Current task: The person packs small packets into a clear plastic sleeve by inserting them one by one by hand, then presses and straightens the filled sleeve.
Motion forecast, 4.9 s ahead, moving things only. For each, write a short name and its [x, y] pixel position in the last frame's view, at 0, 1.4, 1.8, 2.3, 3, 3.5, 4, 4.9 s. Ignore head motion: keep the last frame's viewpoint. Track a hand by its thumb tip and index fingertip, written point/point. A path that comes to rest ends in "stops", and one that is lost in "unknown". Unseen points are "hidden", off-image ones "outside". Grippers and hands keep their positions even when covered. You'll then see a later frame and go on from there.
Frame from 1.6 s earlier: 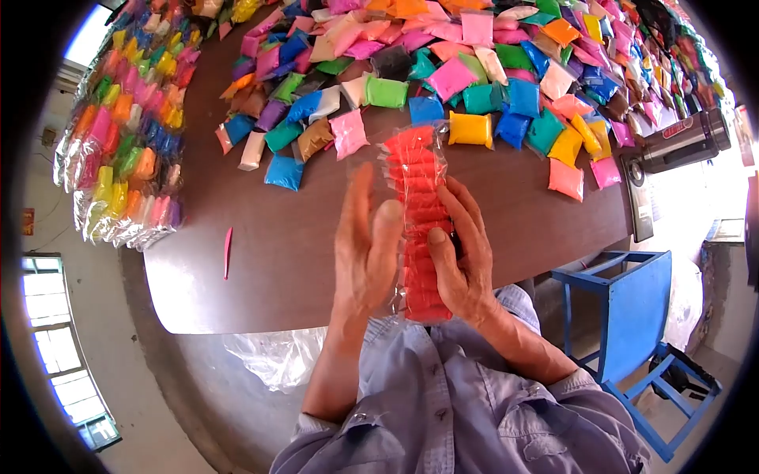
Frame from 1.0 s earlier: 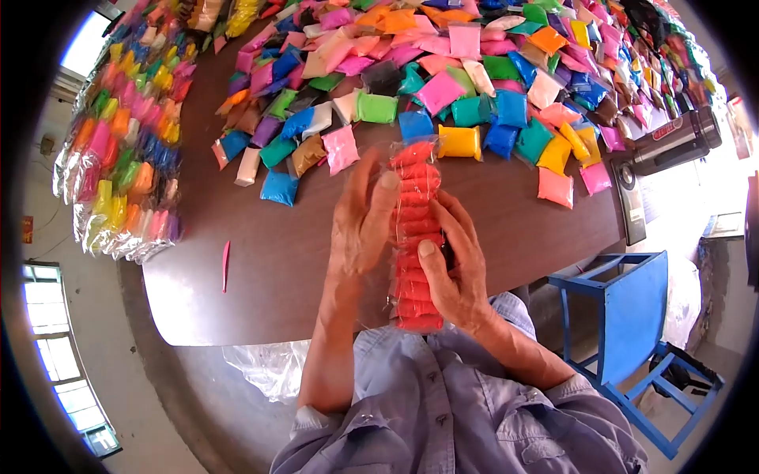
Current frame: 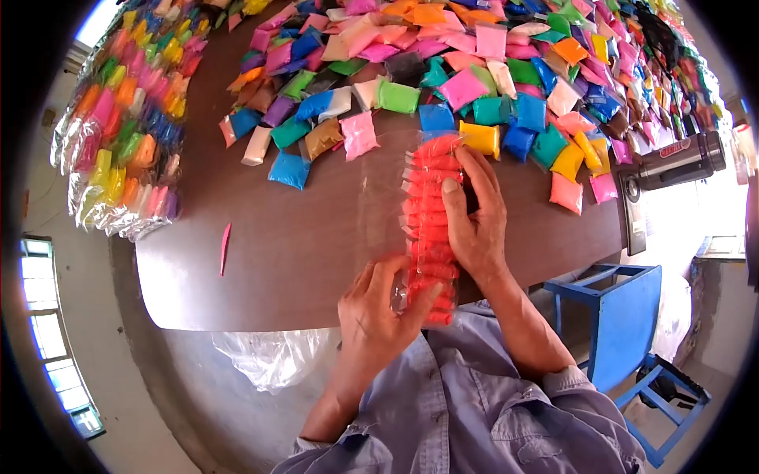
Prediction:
clear plastic sleeve of red packets: [432, 228] [329, 247] [325, 257] [322, 263] [335, 254] stops
light pink packet: [358, 135] [358, 135] [358, 135] [358, 135] [362, 142] [395, 77] [411, 56] [411, 56]
left hand: [431, 284]/[410, 260] [286, 271]/[283, 250] [310, 267]/[307, 253] [310, 267]/[308, 253] [307, 267]/[305, 255] [304, 266]/[303, 256] [304, 265]/[306, 254] [332, 249]/[322, 224]
right hand: [449, 184]/[460, 151] [382, 221]/[368, 191] [347, 246]/[330, 226] [327, 253]/[320, 241] [352, 171]/[350, 133] [384, 65]/[407, 87] [427, 61]/[427, 61] [355, 242]/[351, 230]

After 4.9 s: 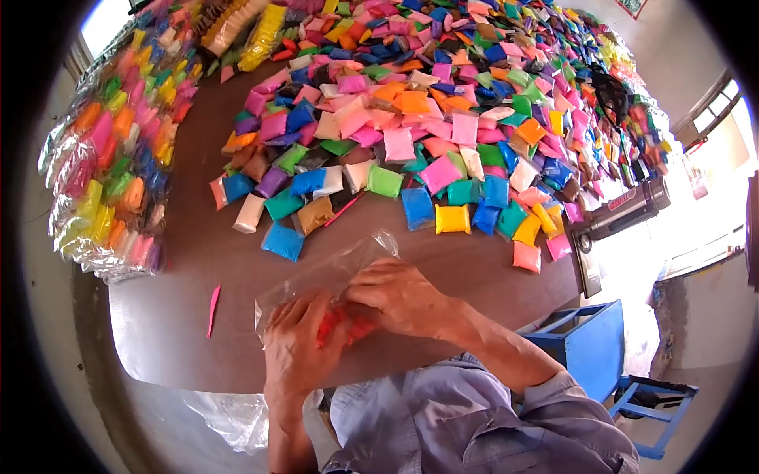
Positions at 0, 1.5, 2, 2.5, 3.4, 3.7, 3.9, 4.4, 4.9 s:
clear plastic sleeve of red packets: [340, 318] [358, 316] [362, 313] [363, 313] [339, 319] [334, 330] [333, 330] [329, 333] [328, 333]
left hand: [335, 317]/[327, 296] [348, 307]/[348, 298] [344, 307]/[347, 300] [346, 307]/[347, 301] [325, 297]/[324, 280] [267, 319]/[260, 302] [283, 344]/[276, 329] [268, 330]/[269, 332] [272, 353]/[264, 343]
right hand: [354, 311]/[349, 300] [371, 294]/[372, 285] [383, 294]/[382, 278] [388, 294]/[388, 269] [342, 308]/[336, 292] [345, 315]/[345, 306] stops

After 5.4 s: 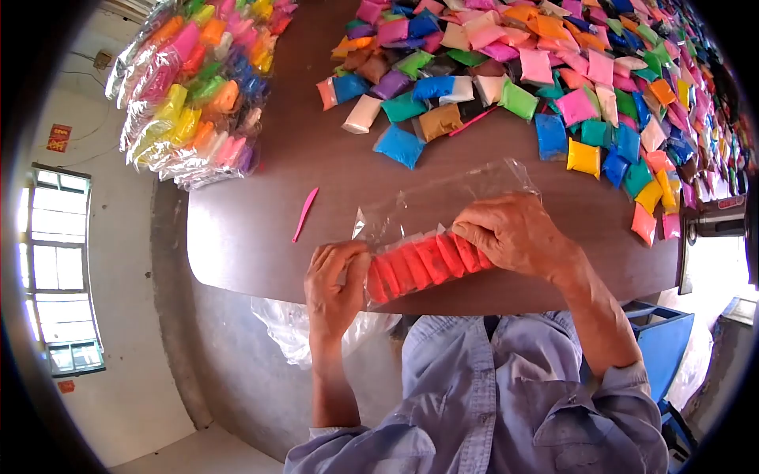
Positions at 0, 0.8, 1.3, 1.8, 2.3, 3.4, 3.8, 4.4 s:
clear plastic sleeve of red packets: [435, 252] [441, 253] [454, 249] [476, 243] [483, 242] [469, 244] [461, 249] [461, 251]
left hand: [366, 260]/[364, 250] [404, 243]/[405, 239] [442, 232]/[439, 225] [444, 232]/[442, 228] [446, 230]/[442, 225] [438, 230]/[438, 226] stops
right hand: [459, 232]/[466, 229] [459, 227]/[466, 226] [476, 216]/[477, 211] [544, 205]/[542, 191] [551, 220]/[547, 201] [498, 221]/[495, 208] [474, 222]/[474, 221] [469, 224]/[457, 215]

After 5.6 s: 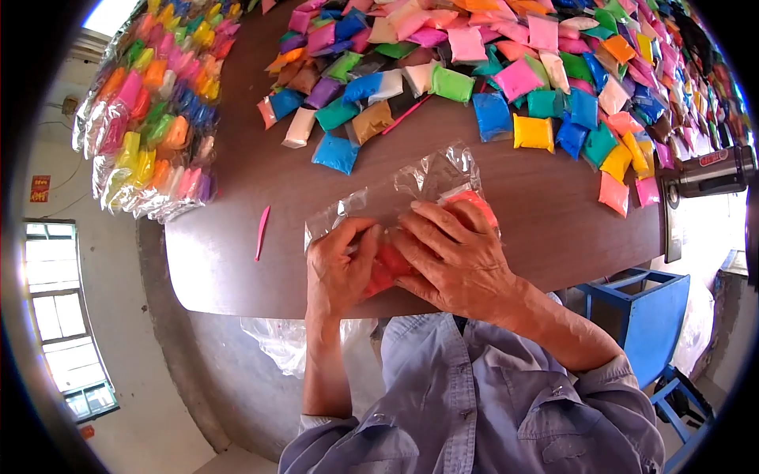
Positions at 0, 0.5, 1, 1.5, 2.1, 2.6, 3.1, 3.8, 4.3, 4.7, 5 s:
clear plastic sleeve of red packets: [398, 249] [404, 249] [403, 251] [400, 256] [399, 259] [396, 262] [389, 261] [384, 253] [384, 253] [388, 247] [394, 243]
left hand: [372, 229]/[372, 224] [366, 219]/[363, 206] [359, 214]/[355, 202] [363, 256]/[371, 246] [372, 278]/[381, 257] [376, 281]/[384, 263] [366, 277]/[369, 261] [317, 284]/[320, 268] [322, 287]/[325, 273] [355, 290]/[324, 267] [357, 289]/[323, 266]
right hand: [399, 277]/[400, 238] [400, 279]/[404, 237] [409, 283]/[403, 237] [410, 274]/[403, 238] [416, 265]/[410, 243] [421, 259]/[404, 234] [418, 259]/[414, 245] [415, 263]/[411, 240] [418, 260]/[409, 233] stops

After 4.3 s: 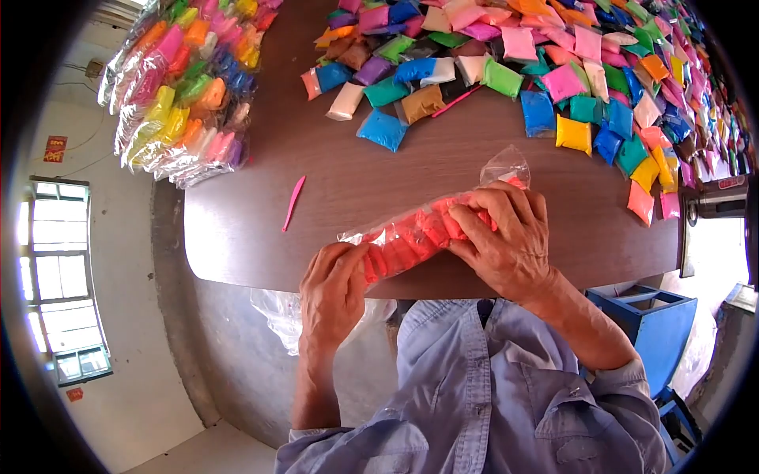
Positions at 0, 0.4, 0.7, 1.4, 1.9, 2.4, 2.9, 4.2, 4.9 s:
clear plastic sleeve of red packets: [427, 231] [431, 226] [436, 223] [435, 226] [438, 225] [447, 222] [448, 218] [459, 221] [449, 225]
left hand: [357, 261]/[362, 247] [389, 268]/[361, 241] [390, 268]/[359, 240] [392, 271]/[378, 220] [404, 259]/[398, 221] [401, 258]/[400, 221] [401, 256]/[398, 219] [398, 256]/[396, 221] [388, 262]/[377, 230]
right hand: [459, 242]/[457, 212] [458, 239]/[458, 212] [459, 242]/[462, 210] [466, 240]/[464, 216] [470, 240]/[474, 202] [504, 196]/[504, 190] [506, 189]/[508, 186] [504, 237]/[511, 209] [511, 241]/[510, 206]

